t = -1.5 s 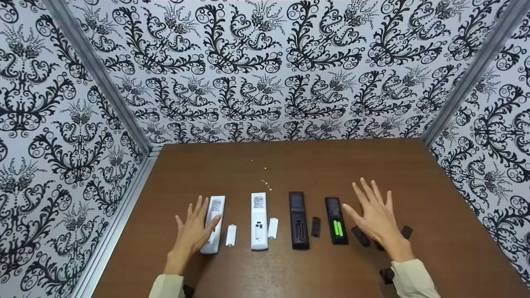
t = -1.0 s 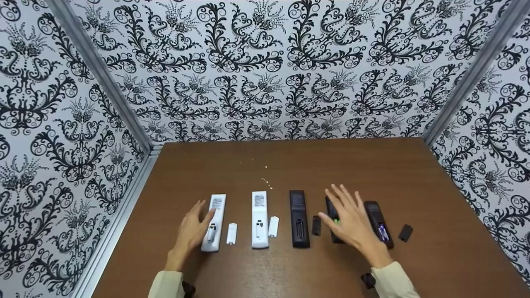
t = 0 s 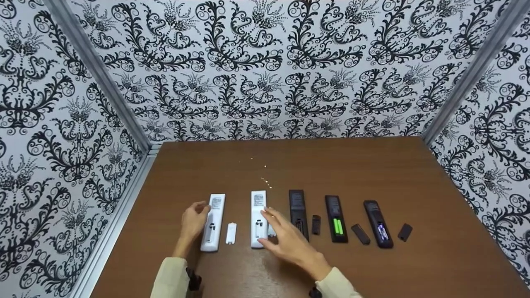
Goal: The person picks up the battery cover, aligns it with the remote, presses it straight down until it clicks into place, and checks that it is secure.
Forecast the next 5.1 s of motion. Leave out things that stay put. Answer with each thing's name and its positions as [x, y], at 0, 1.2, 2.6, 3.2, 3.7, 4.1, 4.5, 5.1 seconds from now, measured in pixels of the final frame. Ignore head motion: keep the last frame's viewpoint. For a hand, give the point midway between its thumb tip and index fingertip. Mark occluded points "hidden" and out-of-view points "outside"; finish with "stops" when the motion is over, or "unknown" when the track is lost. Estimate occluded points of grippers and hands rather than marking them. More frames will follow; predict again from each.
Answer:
right hand: [261, 227] [233, 236] [230, 240] [227, 240] [229, 242] [233, 241] [232, 239] [225, 241]

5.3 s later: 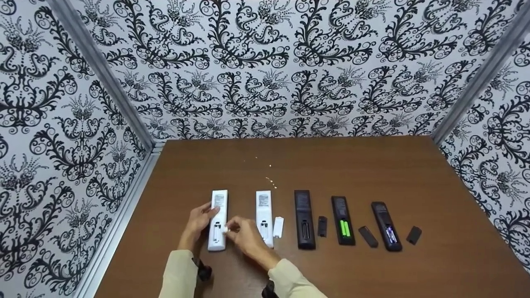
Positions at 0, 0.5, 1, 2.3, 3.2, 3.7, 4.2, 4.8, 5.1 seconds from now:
white battery cover: [226, 230] [220, 227] [216, 232] stops
right hand: [227, 233] [221, 223] [217, 227] [217, 227] [223, 224] stops

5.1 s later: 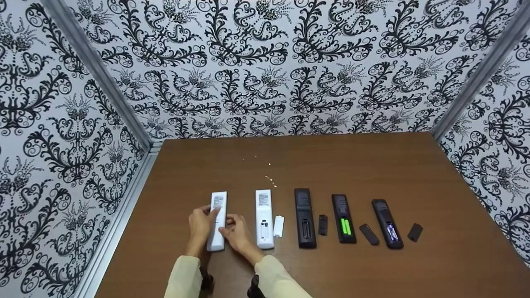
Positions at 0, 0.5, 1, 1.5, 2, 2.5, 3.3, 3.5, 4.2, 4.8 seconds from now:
left hand: [217, 209] [216, 210] [224, 208] [240, 206] [255, 207] [262, 205] [265, 207] [266, 208] stops
right hand: [224, 226] [228, 230] [242, 225] [260, 229] [274, 227] [278, 230] [276, 232] stops

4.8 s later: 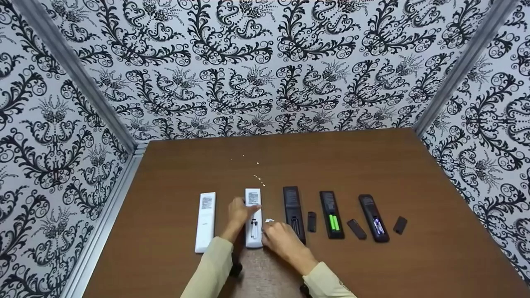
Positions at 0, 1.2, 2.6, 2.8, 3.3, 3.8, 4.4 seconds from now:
white battery cover: [268, 222] [265, 223] [255, 225] stops
right hand: [267, 235] [263, 216] [254, 217] stops

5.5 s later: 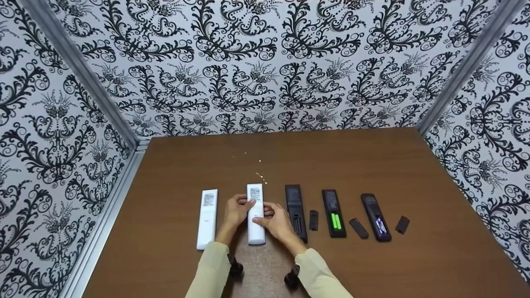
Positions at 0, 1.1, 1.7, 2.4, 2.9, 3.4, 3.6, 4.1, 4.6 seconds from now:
left hand: [252, 201] [254, 201] [252, 202] [252, 203] [254, 203] [264, 201] [269, 200] [282, 201] [290, 200]
right hand: [259, 214] [260, 215] [259, 216] [259, 217] [262, 220] [275, 220] [282, 219] [299, 219] [310, 223]

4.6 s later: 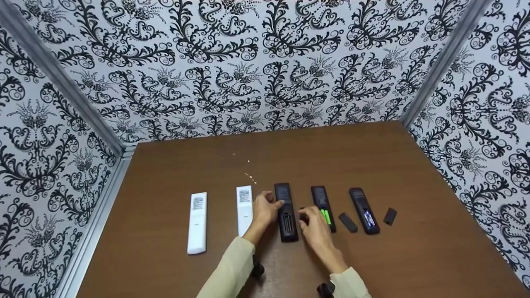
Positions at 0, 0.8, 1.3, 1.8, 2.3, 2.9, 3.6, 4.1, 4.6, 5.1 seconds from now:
black battery cover: [304, 217] [303, 216] [303, 215] [303, 215] [300, 214] [297, 218] [288, 218] stops
right hand: [300, 220] [302, 223] [303, 228] [304, 223] [305, 212] [296, 212] [287, 209] stops

